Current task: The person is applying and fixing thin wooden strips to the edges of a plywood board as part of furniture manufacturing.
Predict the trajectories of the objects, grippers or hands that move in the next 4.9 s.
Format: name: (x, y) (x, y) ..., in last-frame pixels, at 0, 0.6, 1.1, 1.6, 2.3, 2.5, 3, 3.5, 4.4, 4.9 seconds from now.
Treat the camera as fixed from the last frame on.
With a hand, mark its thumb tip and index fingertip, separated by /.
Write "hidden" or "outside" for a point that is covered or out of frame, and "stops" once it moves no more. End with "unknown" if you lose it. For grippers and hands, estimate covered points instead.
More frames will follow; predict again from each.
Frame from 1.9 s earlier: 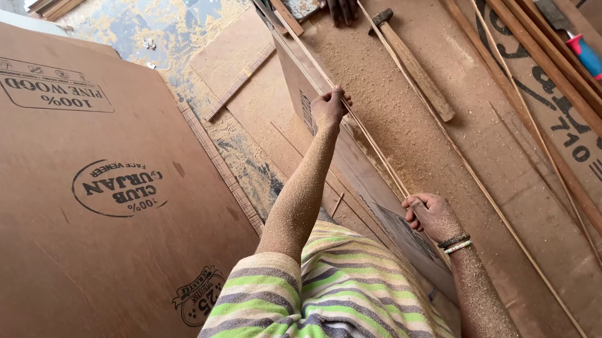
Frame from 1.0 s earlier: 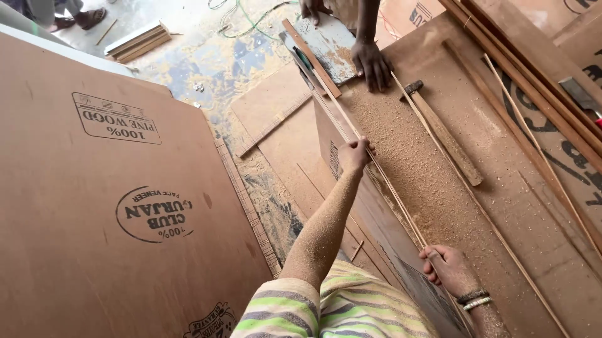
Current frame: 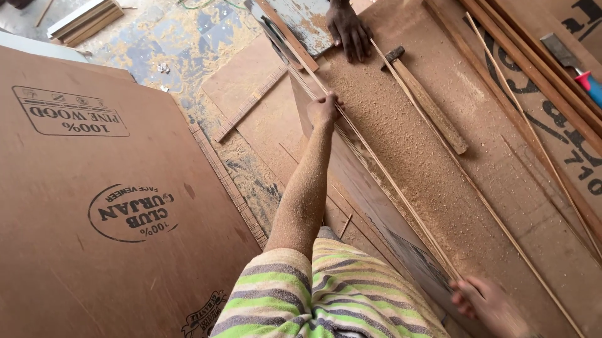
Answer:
thin pale wooden strip: (386, 176) (382, 164) (367, 137) (355, 124) (539, 183) (574, 203) outside (543, 201) (522, 129) (522, 129)
thin pale wooden strip: (468, 180) (468, 180) (468, 180) (468, 180) (468, 180) (468, 180) (468, 180) (468, 180) (455, 198) (437, 189)
very thin wood sliver: hidden hidden hidden hidden hidden (361, 202) (429, 216) hidden hidden hidden
left hand: (331, 92)/(335, 97) (316, 75)/(317, 86) (317, 72)/(320, 79) (316, 74)/(318, 79) (300, 130)/(303, 129) (324, 136)/(306, 135) (497, 133)/(495, 129) (460, 104)/(468, 108) (421, 144)/(405, 132) (403, 142)/(404, 134)
right hand: (464, 282)/(457, 289) (462, 276)/(458, 286) (450, 247)/(443, 259) (428, 217)/(421, 227) (524, 256)/(535, 257) (544, 264)/(555, 267) (545, 270)/(553, 267) (547, 239)/(552, 240) (498, 292)/(502, 293) (489, 296)/(496, 293)

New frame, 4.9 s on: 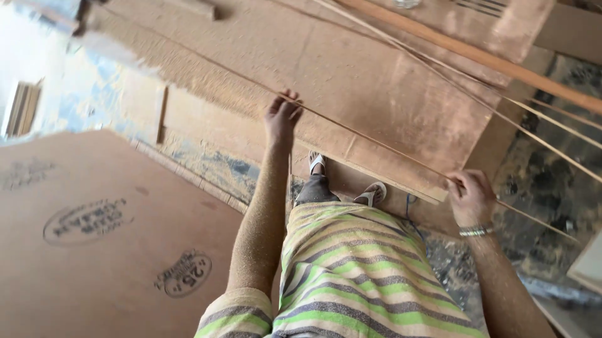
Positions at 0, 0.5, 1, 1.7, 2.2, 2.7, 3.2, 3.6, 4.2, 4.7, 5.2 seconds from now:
thin pale wooden strip: (334, 122) (320, 127) (308, 126) (300, 138) (286, 141) (282, 143) (287, 138) (296, 127) (285, 138) (288, 135) (272, 136)
left hand: (288, 100)/(286, 91) (278, 109)/(277, 101) (276, 106)/(277, 116) (254, 123)/(258, 120) (232, 114)/(240, 112) (217, 106)/(222, 104) (202, 105)/(209, 103) (214, 102)/(220, 101) (191, 99)/(198, 99) (184, 96)/(192, 96) (176, 97)/(184, 99)
right hand: (448, 181)/(451, 175) (444, 186)/(449, 180) (459, 189)/(459, 179) (448, 191)/(452, 183) (411, 197)/(417, 189) (388, 199)/(397, 188) (469, 220)/(451, 197) (477, 218)/(461, 190) (441, 206)/(424, 180) (466, 217)/(447, 186) (414, 205)/(401, 182)

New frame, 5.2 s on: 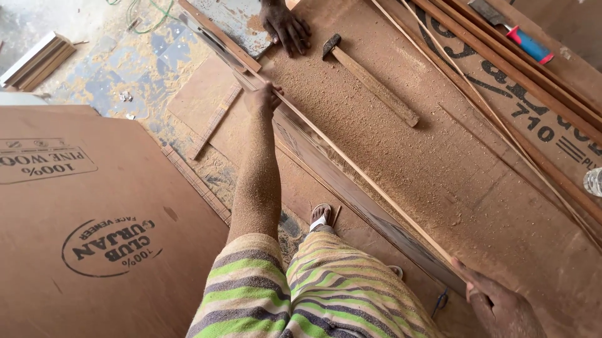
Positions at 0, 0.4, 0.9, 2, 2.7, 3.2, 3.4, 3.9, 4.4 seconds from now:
thin pale wooden strip: (353, 164) (347, 158) (328, 140) (306, 112) (303, 110) (298, 103) (295, 97) (290, 94) (281, 92)
left hand: (268, 82)/(273, 86) (265, 82)/(266, 89) (269, 83)/(273, 89) (275, 83)/(280, 87) (273, 77)/(275, 83) (278, 83)/(282, 90) (288, 88)/(290, 94) (312, 110)/(318, 113) (309, 107)/(314, 115)
right hand: (470, 288)/(461, 261) (463, 272)/(457, 252) (433, 233)/(427, 217) (366, 162)/(361, 153) (386, 188)/(386, 176) (380, 172)/(375, 180) (374, 164)/(367, 171) (353, 153)/(348, 153) (350, 156)/(345, 144)

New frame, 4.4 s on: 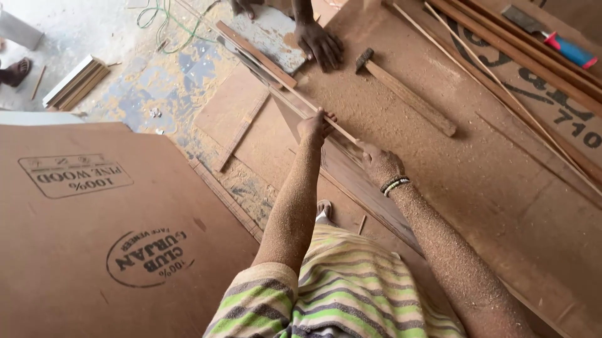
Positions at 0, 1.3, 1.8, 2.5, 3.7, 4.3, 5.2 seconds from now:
thin pale wooden strip: (293, 92) (273, 75) (259, 64) (256, 36) (592, 240) (479, 195) (445, 193)
left hand: (321, 107)/(327, 114) (331, 109)/(334, 118) (334, 112)/(336, 122) (340, 120)/(341, 123) (556, 222)/(549, 213) (459, 172)/(458, 161) (420, 165)/(418, 160)
right hand: (365, 154)/(359, 142) (354, 130)/(356, 139) (348, 127)/(346, 135) (355, 132)/(354, 137) outside (512, 244)/(504, 249) (472, 222)/(464, 223)

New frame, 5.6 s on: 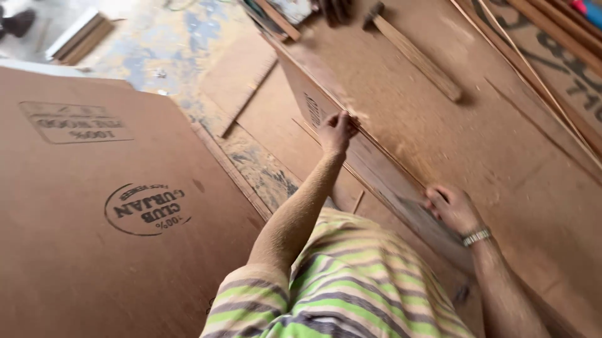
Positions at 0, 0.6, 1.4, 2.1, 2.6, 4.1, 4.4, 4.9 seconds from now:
thin pale wooden strip: (531, 89) (531, 89) (531, 89) (531, 89) (531, 89) (531, 89) (511, 123) (511, 138)
thin pale wooden strip: (381, 148) (377, 159) (350, 131) (326, 122) (302, 95) (585, 134) (575, 133) (570, 144)
thin pale wooden strip: (546, 92) (546, 92) (546, 92) (546, 92) (546, 92) (546, 92) outside outside
very thin wood sliver: hidden hidden hidden hidden hidden (553, 167) outside outside
left hand: (345, 112)/(350, 113) (337, 116)/(342, 118) (305, 81)/(309, 83) (283, 69)/(290, 71) (271, 63)/(275, 69) (449, 120)/(447, 123) (483, 117)/(472, 111) (559, 109)/(558, 108)
right hand: (428, 189)/(425, 197) (426, 194)/(426, 193) (443, 233)/(442, 227) (405, 236)/(405, 228) (394, 208)/(395, 205) outside (593, 173)/(599, 174) outside/(593, 201)

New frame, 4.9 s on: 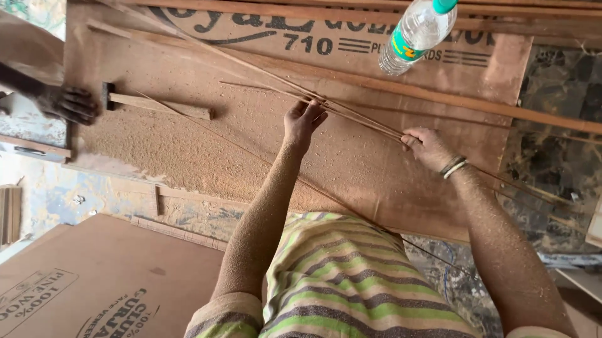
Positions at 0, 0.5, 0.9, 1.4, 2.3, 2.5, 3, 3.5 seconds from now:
thin pale wooden strip: (343, 113) (347, 117) (344, 117) (336, 126) (310, 123) (305, 116) hidden hidden
thin pale wooden strip: (353, 112) (349, 109) (347, 109) (337, 126) (311, 122) (307, 112) hidden hidden
thin pale wooden strip: (353, 119) (347, 122) (343, 125) (336, 130) (310, 127) (305, 121) hidden hidden
wider reddish-brown wooden strip: (381, 84) (381, 84) (381, 84) (381, 84) (376, 90) (388, 83) (292, 178) (325, 200)
left hand: (312, 101)/(317, 96) (316, 106)/(318, 103) (313, 110)/(314, 106) (304, 111)/(304, 106) (287, 113)/(289, 114) (284, 108)/(265, 116) (179, 274)/(191, 264) (224, 325)/(230, 315)
right hand: (403, 138)/(403, 142) (404, 143)/(402, 156) (406, 147)/(404, 148) (399, 154)/(396, 147) (452, 119)/(462, 112) (474, 120)/(486, 113) (331, 163)/(326, 155) (414, 189)/(400, 162)

